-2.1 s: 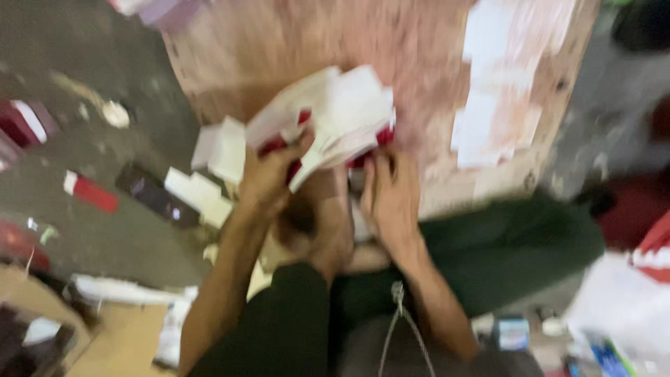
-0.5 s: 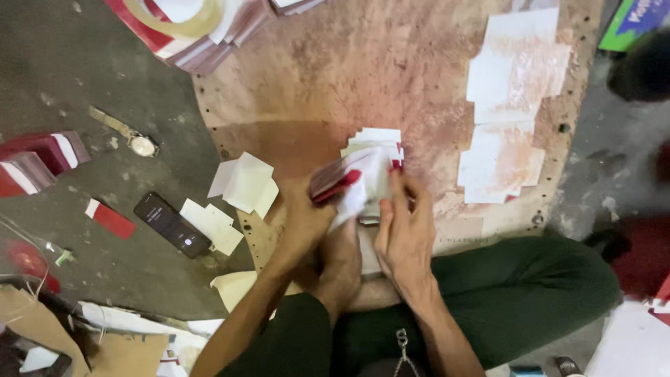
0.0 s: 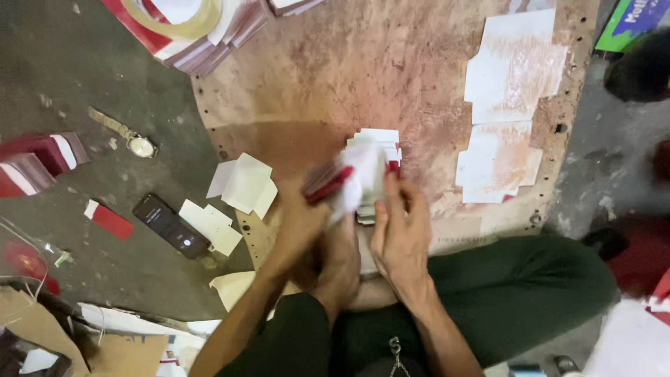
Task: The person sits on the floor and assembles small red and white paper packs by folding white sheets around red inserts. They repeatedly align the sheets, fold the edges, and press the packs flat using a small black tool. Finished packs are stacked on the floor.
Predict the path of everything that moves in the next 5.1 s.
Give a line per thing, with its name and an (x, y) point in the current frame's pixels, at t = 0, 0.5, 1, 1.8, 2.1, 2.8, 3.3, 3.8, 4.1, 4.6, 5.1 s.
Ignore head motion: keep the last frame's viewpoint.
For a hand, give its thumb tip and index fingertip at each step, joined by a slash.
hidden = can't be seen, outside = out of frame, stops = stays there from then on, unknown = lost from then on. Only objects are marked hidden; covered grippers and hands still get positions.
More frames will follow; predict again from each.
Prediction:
bundle of unfolded white and red paper sheets: (348, 180) (344, 163) (343, 162) (335, 149) (351, 171) (330, 130) (340, 177) (355, 193) (347, 175) (329, 167) (343, 187)
stack of folded red and white paper packs: (381, 153) (382, 142) (384, 143) (389, 164) (391, 156) (396, 135) (390, 170) (381, 152) (386, 151) (387, 171) (379, 151)
left hand: (336, 211)/(329, 173) (344, 174)/(335, 154) (351, 190)/(340, 169) (339, 219)/(332, 193) (322, 204)/(325, 174) (343, 196)/(326, 165) (313, 190)/(308, 161) (344, 182)/(335, 158) (343, 191)/(330, 165) (300, 176)/(287, 151) (338, 179)/(322, 144)
right hand: (379, 195)/(387, 173) (375, 184)/(385, 158) (378, 191)/(386, 168) (375, 210)/(384, 189) (374, 203)/(387, 179) (373, 191)/(385, 166) (371, 236)/(377, 208) (383, 200)/(385, 175) (377, 195)/(385, 172) (373, 202)/(387, 183) (379, 194)/(385, 172)

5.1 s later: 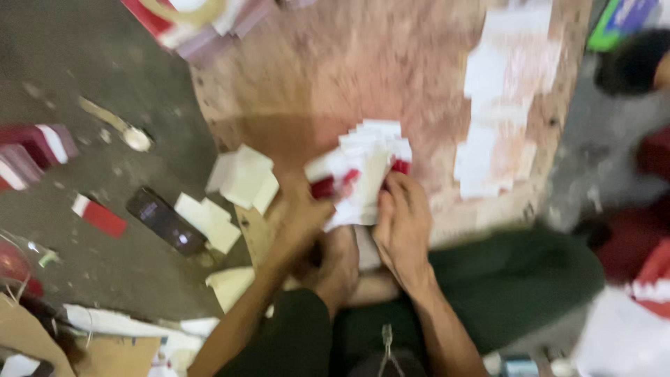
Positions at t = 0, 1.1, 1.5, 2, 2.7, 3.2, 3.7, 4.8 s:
bundle of unfolded white and red paper sheets: (349, 183) (342, 161) (352, 172) (336, 150) (346, 157) (341, 164) (301, 135) (342, 146)
stack of folded red and white paper packs: (385, 149) (392, 151) (393, 148) (397, 152) (396, 149) (393, 160) (380, 153) (396, 164)
left hand: (344, 175)/(329, 140) (342, 181)/(331, 152) (347, 178)/(335, 147) (332, 172)/(328, 154) (331, 164)/(321, 146) (314, 167)/(305, 144) (318, 155)/(319, 140) (338, 173)/(332, 155)
right hand: (384, 191)/(390, 169) (383, 195)/(388, 174) (381, 194)/(389, 170) (369, 203)/(381, 178) (393, 186)/(401, 174) (378, 198)/(393, 180) (387, 197)/(386, 171) (375, 206)/(386, 181)

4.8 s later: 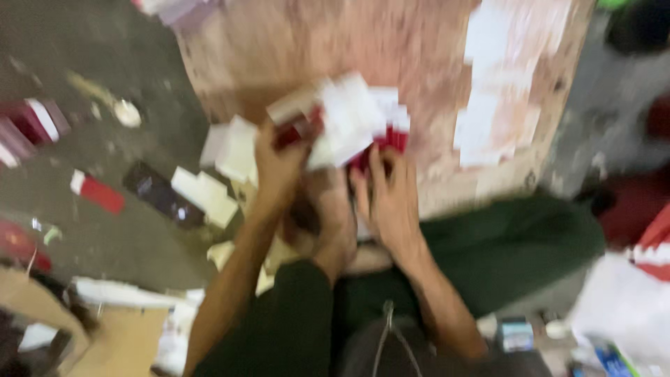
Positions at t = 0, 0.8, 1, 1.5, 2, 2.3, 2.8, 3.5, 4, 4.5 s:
bundle of unfolded white and red paper sheets: (330, 120) (329, 125) (343, 148) (346, 156) (320, 122) (324, 126) (320, 152) (319, 116) (346, 163) (333, 152)
left hand: (327, 148)/(320, 130) (318, 158)/(313, 131) (326, 149)/(317, 115) (330, 144)/(321, 121) (324, 148)/(314, 129) (311, 145)/(297, 129) (308, 155)/(289, 137) (315, 147)/(306, 127) (318, 156)/(309, 141) (325, 143)/(313, 134)
right hand: (365, 179)/(375, 152) (360, 190)/(373, 159) (362, 182)/(371, 150) (363, 179)/(372, 147) (356, 188)/(370, 158) (355, 184)/(371, 153) (360, 186)/(378, 161) (365, 182)/(377, 158) (363, 180)/(369, 157) (380, 173)/(371, 150)

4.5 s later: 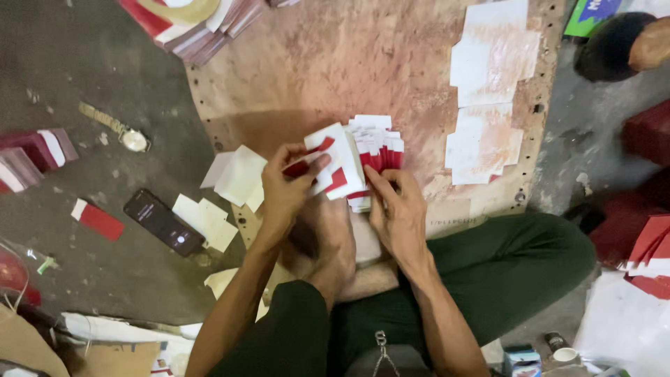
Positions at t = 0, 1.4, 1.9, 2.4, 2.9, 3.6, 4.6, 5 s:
bundle of unfolded white and red paper sheets: (333, 162) (327, 147) (357, 152) (361, 166) hidden hidden hidden hidden
stack of folded red and white paper packs: (378, 152) (373, 139) (373, 126) (374, 139) (365, 150) (371, 156) (366, 129) (394, 147)
left hand: (326, 155)/(314, 147) (330, 165)/(322, 153) (352, 188)/(342, 158) (351, 174)/(345, 134) (357, 169)/(360, 141) (368, 183)/(337, 120) (374, 152)/(363, 102) (361, 143)/(353, 121)
right hand: (378, 182)/(369, 160) (355, 189)/(364, 167) (374, 175)/(378, 169) (371, 178)/(382, 165) (375, 186)/(376, 141) (376, 117)/(417, 82) (366, 169)/(380, 132) (381, 152)/(413, 106)

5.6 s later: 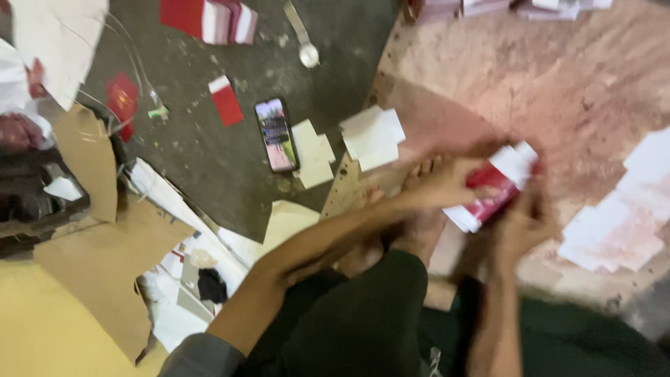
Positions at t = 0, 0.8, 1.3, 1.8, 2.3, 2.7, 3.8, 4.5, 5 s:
stack of folded red and white paper packs: (494, 188) (514, 178) (533, 175) (500, 204) (522, 172) (501, 180) (491, 198) (499, 201) (508, 184)
left hand: (496, 199)/(501, 173) (504, 221)/(534, 159) (498, 207)/(531, 170) (492, 212)/(510, 174) (478, 194)/(512, 156) (493, 209)/(504, 128) (481, 185)/(492, 162) (497, 177)/(506, 173) (480, 195)/(501, 175)
right hand: (542, 185)/(548, 173) (571, 244)/(564, 177) (498, 215)/(554, 187) (552, 190)/(567, 173) (480, 218)/(560, 174) (604, 243)/(603, 177) (483, 218)/(551, 207) (471, 216)/(519, 191) (503, 203)/(548, 180)

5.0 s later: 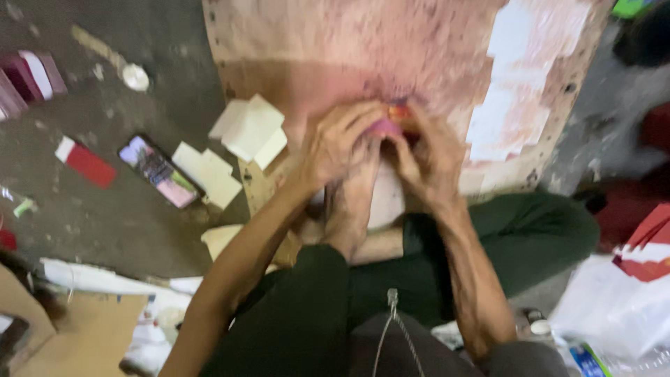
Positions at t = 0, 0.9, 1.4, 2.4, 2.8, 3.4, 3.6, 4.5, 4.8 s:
stack of folded red and white paper packs: (390, 120) (400, 120) (384, 126) (377, 125) (406, 51) (416, 41) (422, 43) (445, 43) (446, 33)
left hand: (375, 141)/(381, 114) (385, 129)/(385, 101) (377, 123)/(385, 101) (378, 127)/(381, 106) (358, 83)/(373, 44) (365, 76)/(383, 36) (396, 59)/(407, 21) (406, 40)/(403, 9) (414, 69)/(449, 34)
right hand: (396, 139)/(416, 103) (404, 122)/(424, 90) (400, 118)/(414, 91) (405, 121)/(406, 92) (413, 87)/(476, 41) (454, 39)/outside (467, 55)/(516, 7) (405, 71)/(478, 28) (439, 66)/(521, 27)

